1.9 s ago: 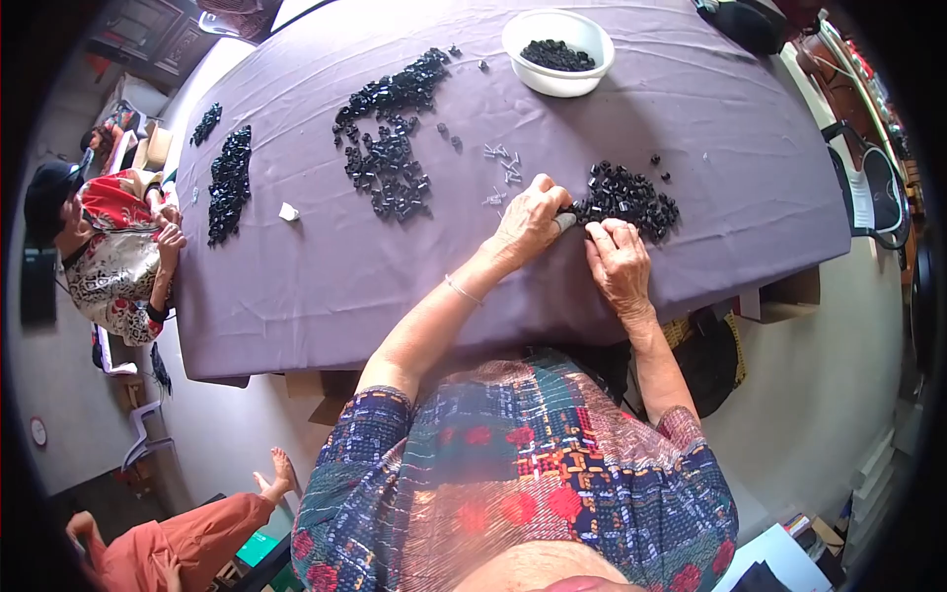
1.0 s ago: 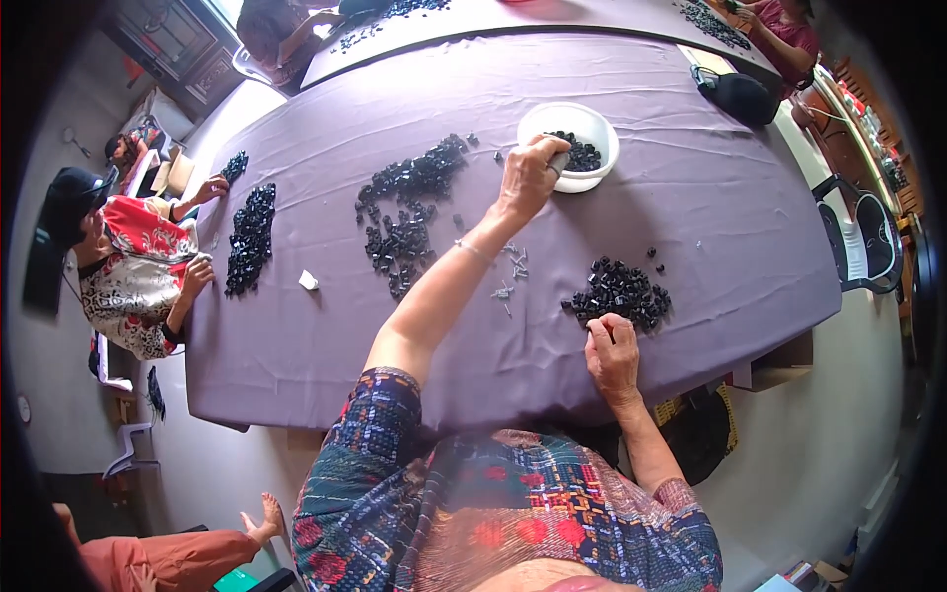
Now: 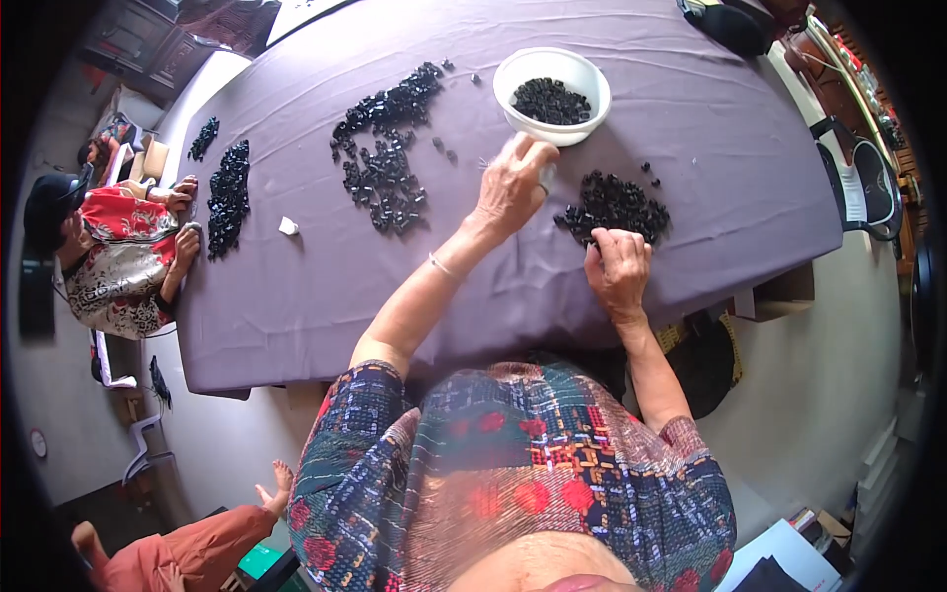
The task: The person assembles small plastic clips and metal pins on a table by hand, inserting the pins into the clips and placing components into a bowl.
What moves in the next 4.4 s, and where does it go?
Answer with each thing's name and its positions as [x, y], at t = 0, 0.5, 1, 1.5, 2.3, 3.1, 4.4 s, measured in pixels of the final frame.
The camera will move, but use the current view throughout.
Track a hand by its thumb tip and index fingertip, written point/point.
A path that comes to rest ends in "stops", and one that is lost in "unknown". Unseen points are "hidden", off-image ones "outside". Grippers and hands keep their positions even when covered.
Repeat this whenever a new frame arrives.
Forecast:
left hand: [540, 176]/[554, 154] [564, 225]/[564, 211] [559, 229]/[564, 216] [523, 98]/[533, 84] [573, 255]/[571, 231] [571, 245]/[574, 229] [574, 258]/[573, 235]
right hand: [593, 247]/[596, 232] [597, 246]/[598, 230] [594, 249]/[597, 234] [596, 253]/[598, 240] [626, 240]/[626, 229] [619, 242]/[616, 229] [618, 244]/[617, 230]

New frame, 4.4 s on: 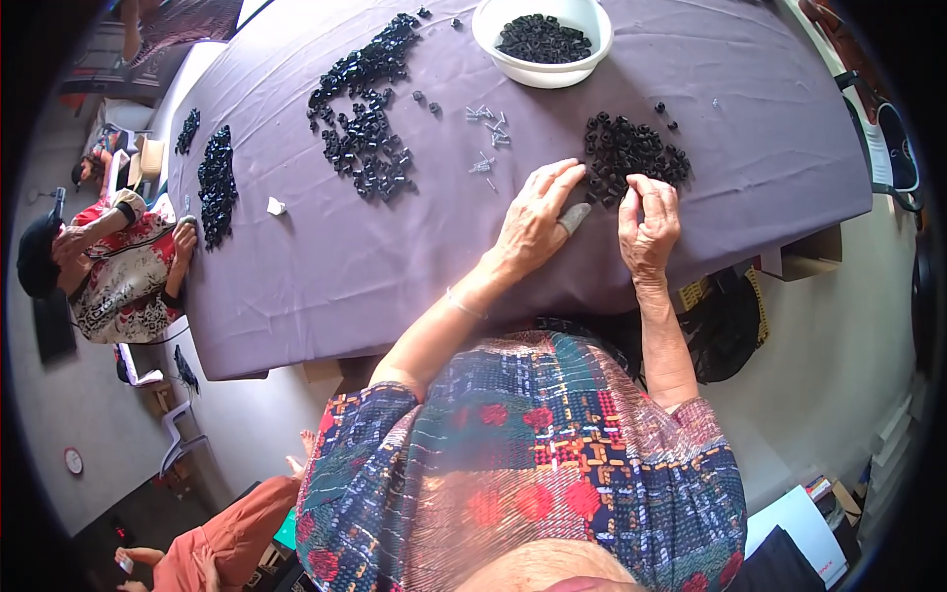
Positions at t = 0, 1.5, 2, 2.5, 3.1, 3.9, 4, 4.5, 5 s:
small black plastic clip: hidden hidden hidden [582, 179] [579, 185] [523, 33] hidden hidden hidden
left hand: [583, 209]/[580, 183] [538, 180]/[549, 179] [525, 55]/[519, 33] [583, 193]/[585, 164] [574, 197]/[574, 181] [538, 46]/[525, 29] [543, 71]/[533, 47] [584, 193]/[579, 171] [586, 196]/[586, 176]
right hand: [633, 192]/[630, 177] [593, 214]/[599, 196] [616, 203]/[619, 188] unknown

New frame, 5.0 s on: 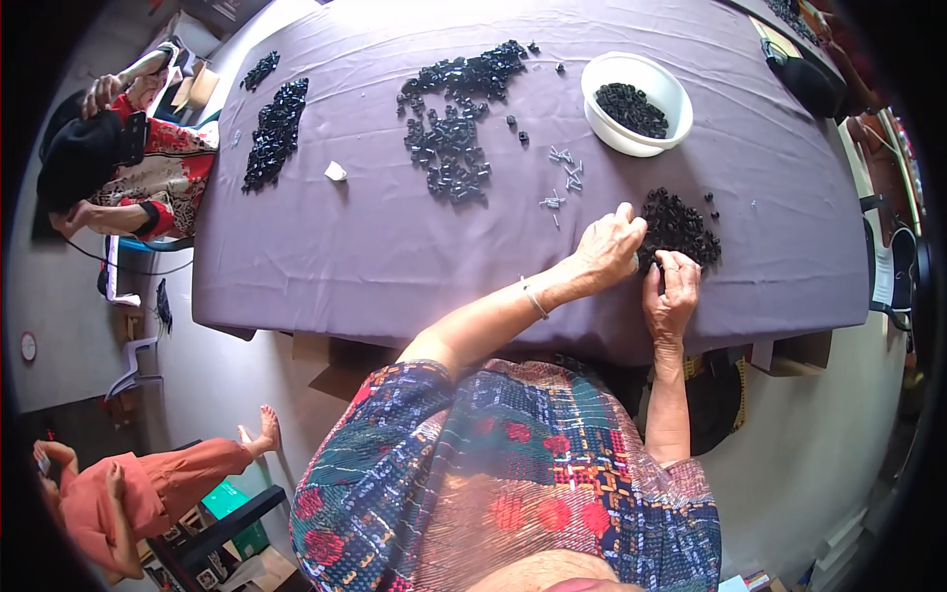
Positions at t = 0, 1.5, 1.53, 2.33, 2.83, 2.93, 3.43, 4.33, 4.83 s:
left hand: [625, 257]/[630, 239] [596, 289]/[602, 280] stops
right hand: [656, 267]/[658, 251] [668, 263]/[673, 245] [670, 264]/[675, 247] [628, 272]/[633, 251] [632, 272]/[635, 258] [634, 275]/[635, 261] [655, 251]/[661, 245] [650, 248]/[650, 234] [642, 260]/[642, 239]

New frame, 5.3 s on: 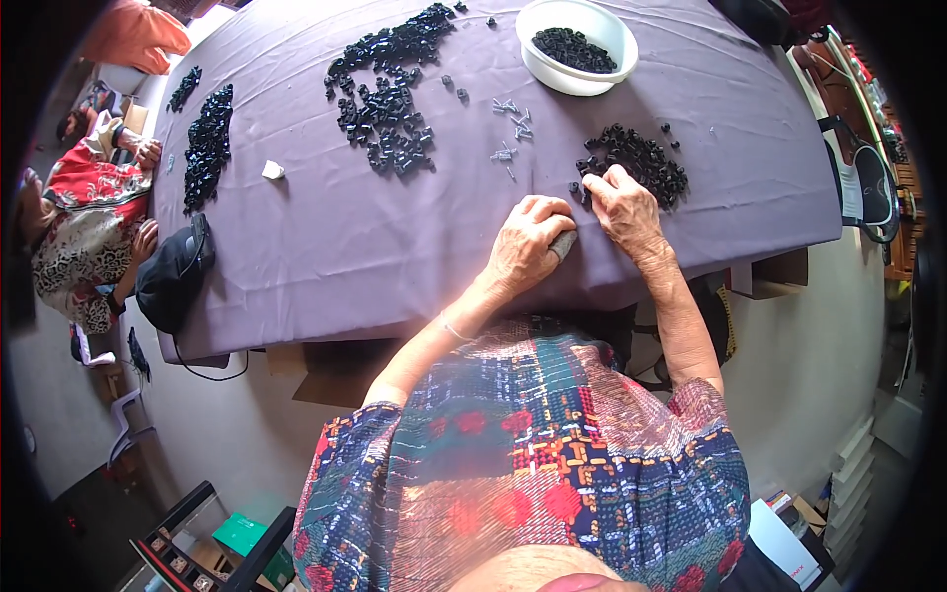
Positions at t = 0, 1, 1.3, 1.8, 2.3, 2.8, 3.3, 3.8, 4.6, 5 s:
small black plastic clip: hidden hidden [579, 167] [581, 167] [618, 70] hidden hidden hidden hidden hidden
left hand: [564, 239]/[568, 227] [562, 241]/[569, 229] [566, 243]/[568, 231] [560, 241]/[571, 229] [556, 244]/[568, 231] [555, 242]/[568, 228] [565, 236]/[567, 207] [570, 215]/[574, 181] [546, 227]/[557, 210] [546, 227]/[555, 211]
right hand: [593, 197]/[589, 187] [615, 168]/[608, 157] [591, 181]/[585, 165] [595, 182]/[585, 170] [624, 75]/[617, 59] [616, 130]/[610, 116] [610, 186]/[606, 167] [615, 186]/[617, 171] [579, 217]/[584, 197] [587, 212]/[589, 201]

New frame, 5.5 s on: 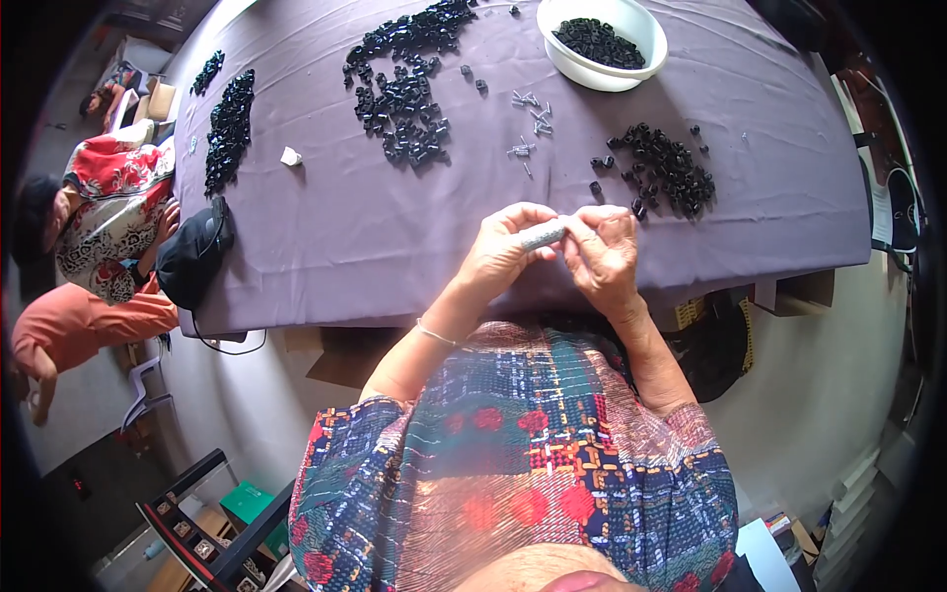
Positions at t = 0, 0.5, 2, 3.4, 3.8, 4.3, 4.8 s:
small black plastic clip: [565, 232] [440, 173] stops
small black plastic clip: hidden hidden hidden hidden [624, 180] [626, 180] [610, 53]
left hand: [550, 229]/[554, 216] [439, 183]/[439, 169] [562, 197]/[575, 190] [590, 200]/[595, 186] [620, 187]/[626, 169] [615, 193]/[618, 176] [615, 62]/[607, 46]
right hand: [566, 241]/[566, 218] [609, 169]/[604, 153] [580, 218]/[580, 193] [640, 205]/[643, 195] [650, 201]/[652, 190] stops

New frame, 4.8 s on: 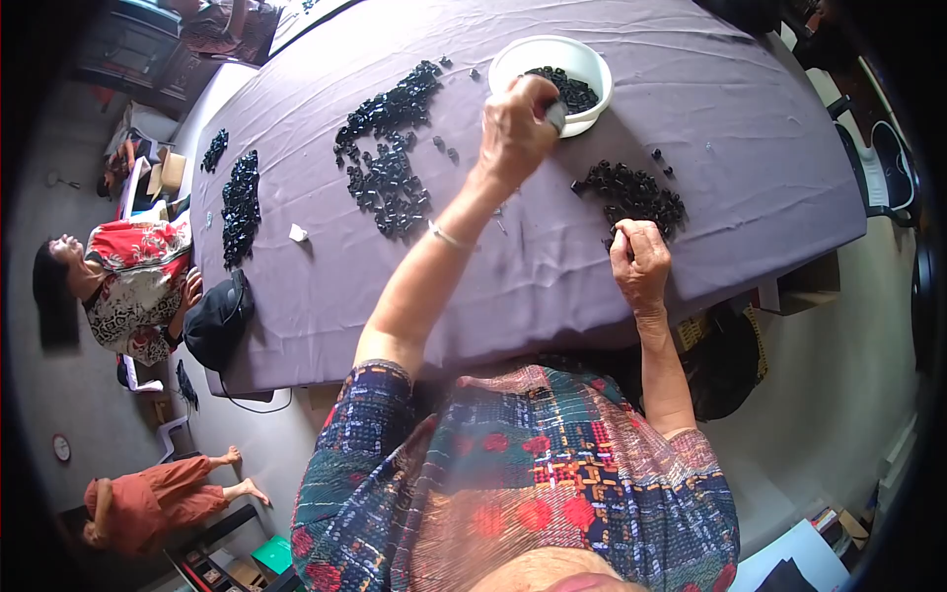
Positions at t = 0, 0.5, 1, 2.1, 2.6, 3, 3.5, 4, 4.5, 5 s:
small black plastic clip: hidden hidden hidden [580, 219] [579, 224] [584, 235] [544, 236] [535, 243] stops
left hand: [561, 108]/[551, 94] [574, 190]/[571, 168] [580, 214]/[582, 199] [560, 240]/[555, 229] [557, 269]/[554, 254] [559, 272]/[556, 259] [556, 271]/[551, 258] [550, 260]/[544, 242] [526, 253]/[536, 256] [526, 89]/[533, 75]
right hand: [623, 231]/[619, 223] [624, 231]/[620, 222] [622, 232]/[619, 223] [616, 235]/[616, 223] [586, 232]/[583, 219] [601, 241]/[601, 229] [561, 239]/[561, 228] [583, 221]/[577, 202] [570, 258]/[562, 238] [622, 249]/[629, 226]

